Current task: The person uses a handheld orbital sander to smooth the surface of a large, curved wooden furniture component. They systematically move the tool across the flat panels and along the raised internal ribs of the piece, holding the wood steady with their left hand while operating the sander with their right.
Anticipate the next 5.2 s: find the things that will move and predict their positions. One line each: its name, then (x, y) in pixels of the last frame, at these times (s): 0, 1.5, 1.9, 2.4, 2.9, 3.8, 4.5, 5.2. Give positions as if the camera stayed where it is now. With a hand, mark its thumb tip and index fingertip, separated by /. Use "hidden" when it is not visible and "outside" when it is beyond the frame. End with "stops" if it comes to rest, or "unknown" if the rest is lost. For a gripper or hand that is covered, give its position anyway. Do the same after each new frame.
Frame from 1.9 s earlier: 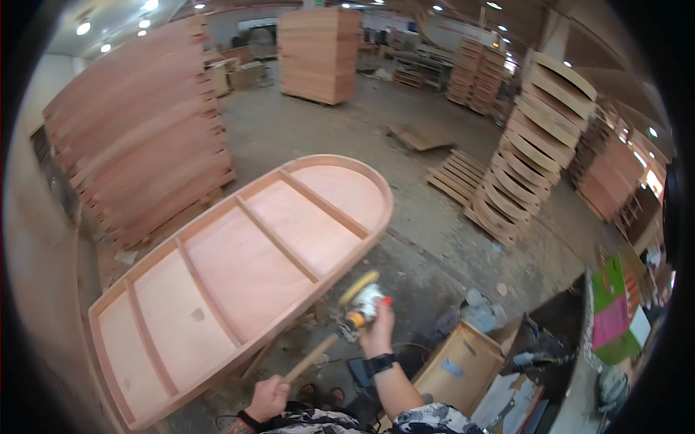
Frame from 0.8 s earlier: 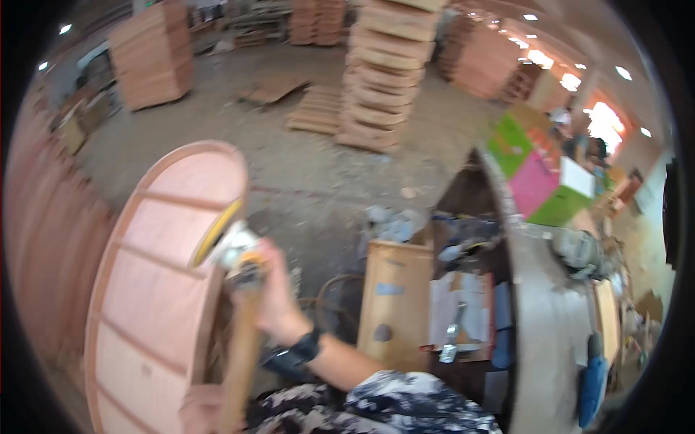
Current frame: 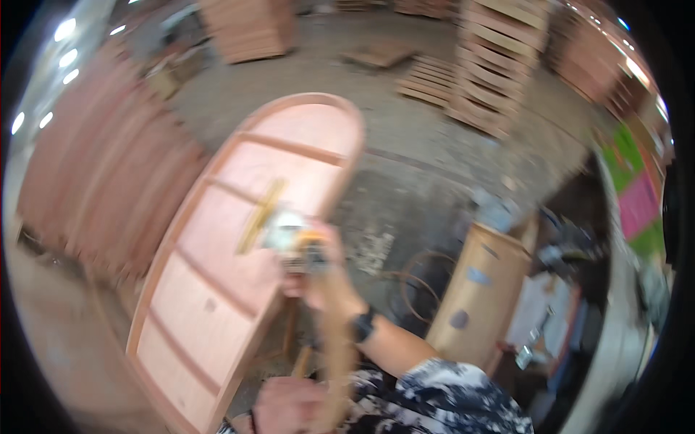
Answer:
orbital sander with red top, yellow pad and attached air hose: (280, 228) (191, 362) (176, 345) (182, 329) (187, 331) (200, 309) (211, 328) (247, 341)
left hand: outside/(318, 424) (225, 410)/(220, 406) (235, 398)/(241, 387) (242, 383)/(251, 377) (266, 367)/(264, 351) (193, 418)/(186, 414) (141, 356)/(133, 349) (159, 306)/(153, 295)
right hand: (315, 223)/(285, 244) (188, 367)/(189, 343) (174, 351)/(176, 328) (181, 336)/(183, 311) (190, 335)/(180, 313) (197, 314)/(195, 290) (206, 333)/(210, 307) (241, 348)/(255, 323)

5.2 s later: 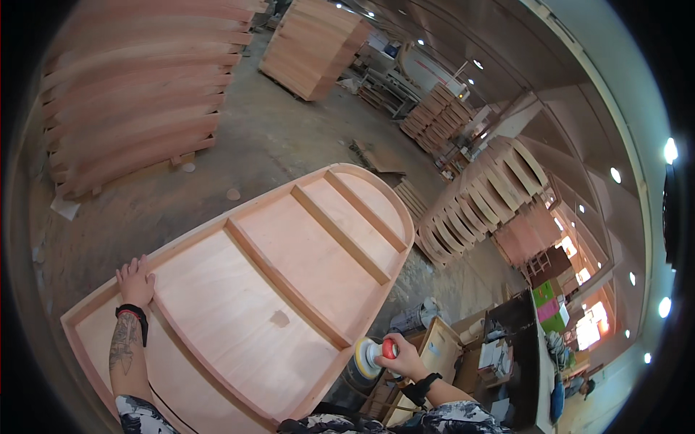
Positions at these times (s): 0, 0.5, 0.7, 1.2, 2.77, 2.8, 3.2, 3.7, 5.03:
orbital sander with red top, yellow pad and attached air hose: (375, 355) (401, 352) (398, 319) (314, 195) (194, 218) (199, 218) (232, 192) (237, 182) (279, 198)
left hand: (151, 279)/(142, 257) (151, 284)/(139, 258) (152, 287)/(138, 263) (166, 327)/(146, 301) (75, 317)/(63, 304) (75, 315)/(62, 303) outside outside outside
right hand: (375, 360)/(386, 339) (402, 355)/(412, 338) (398, 320)/(406, 303) (317, 189)/(317, 180) (196, 213)/(186, 201) (201, 212)/(190, 200) (232, 189)/(225, 176) (230, 178)/(229, 167) (279, 193)/(271, 179)

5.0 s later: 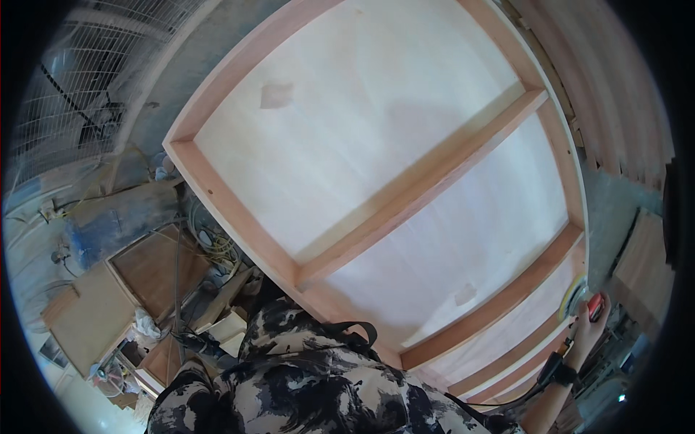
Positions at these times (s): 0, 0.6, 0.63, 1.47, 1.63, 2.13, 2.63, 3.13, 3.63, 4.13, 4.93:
orbital sander with red top, yellow pad and attached air hose: (582, 303) (615, 313) (617, 312) (612, 181) (599, 186) (567, 99) outside (531, 47) (572, 119) outside (541, 70)
left hand: (231, 352)/(230, 345) (160, 341)/(160, 332) (158, 332)/(159, 323) outside (511, 24)/(507, 25) outside outside outside outside outside outside
right hand: (588, 305)/(601, 293) (618, 322)/(634, 308) (621, 321)/(637, 306) (618, 189)/(625, 170) (604, 196)/(611, 175) (573, 105)/(576, 85) outside (531, 30)/(532, 35) (571, 98)/(571, 103) outside (546, 72)/(552, 57)

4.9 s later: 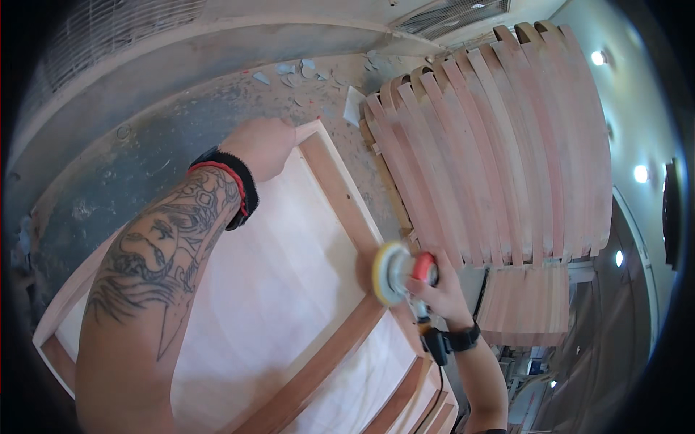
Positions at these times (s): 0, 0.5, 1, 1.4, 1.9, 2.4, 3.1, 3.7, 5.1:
orbital sander with red top, yellow pad and attached air hose: (404, 272) (335, 153) (350, 200) (385, 254) (372, 205) (366, 195) (395, 239) (374, 184) (448, 349)
left hand: (271, 152)/(272, 139) (273, 151)/(310, 129) (272, 148)/(304, 128) (273, 147)/(275, 140) (272, 147)/(280, 142) (281, 150)/(277, 147) (276, 146)/(272, 135) (278, 146)/(278, 136) (267, 134)/(266, 115)
right hand: (409, 279)/(418, 253) (326, 178)/(327, 139) (330, 233)/(320, 217) (370, 281)/(357, 272) (362, 228)/(361, 201) (359, 221)/(350, 194) (392, 259)/(388, 232) (377, 191)/(380, 154) (452, 351)/(463, 338)

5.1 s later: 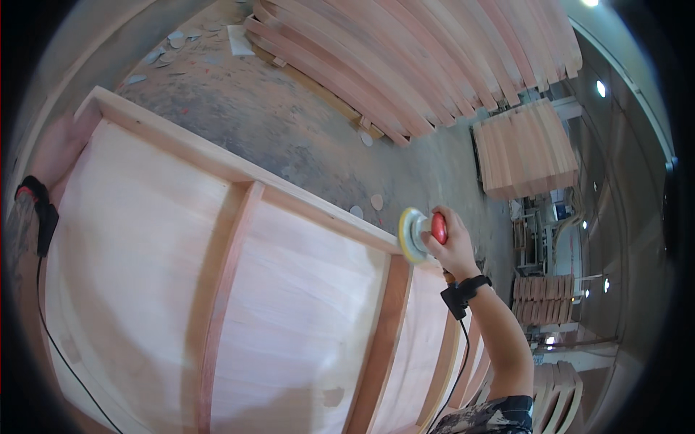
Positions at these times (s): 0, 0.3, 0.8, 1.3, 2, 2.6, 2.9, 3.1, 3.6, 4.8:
orbital sander with red top, yellow pad and attached air hose: (422, 233) (353, 191) (249, 145) (400, 222) (409, 228) (268, 150) (378, 211) (429, 241) (369, 198) (423, 235)
left hand: (81, 134)/(79, 121) (84, 135)/(80, 122) (86, 134)/(84, 119) (88, 132)/(81, 123) (86, 133)/(86, 122) (87, 138)/(86, 124) (86, 137)/(90, 116) (84, 130)/(88, 118) (89, 133)/(89, 129) (92, 125)/(81, 129)
right hand: (427, 234)/(437, 211) (356, 194)/(367, 158) (249, 147)/(262, 104) (401, 224)/(416, 195) (415, 215)/(419, 200) (267, 128)/(282, 107) (382, 194)/(391, 177) (433, 225)/(440, 215) (352, 182)/(356, 183) (423, 221)/(427, 212)

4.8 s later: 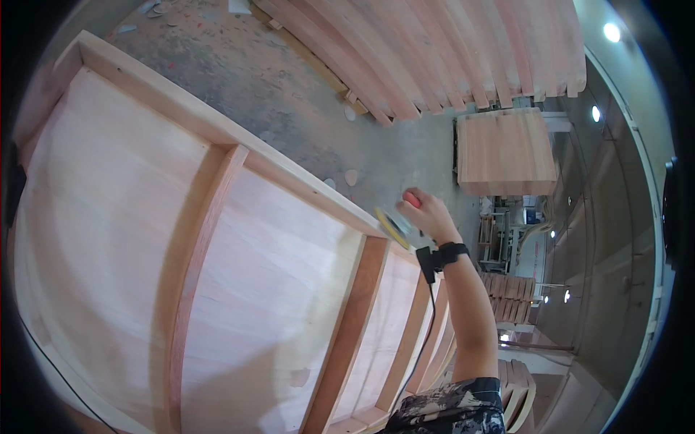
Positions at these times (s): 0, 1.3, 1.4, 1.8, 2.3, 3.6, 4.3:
orbital sander with red top, yellow pad and attached air hose: (400, 219) (420, 235) (427, 241) (430, 249) (346, 208) (296, 196) (375, 245)
right hand: (402, 205)/(407, 196) (423, 227)/(432, 217) (432, 234)/(439, 224) (435, 248)/(437, 234) (352, 216)/(355, 173) (292, 233)/(270, 225) (375, 266)/(359, 270)

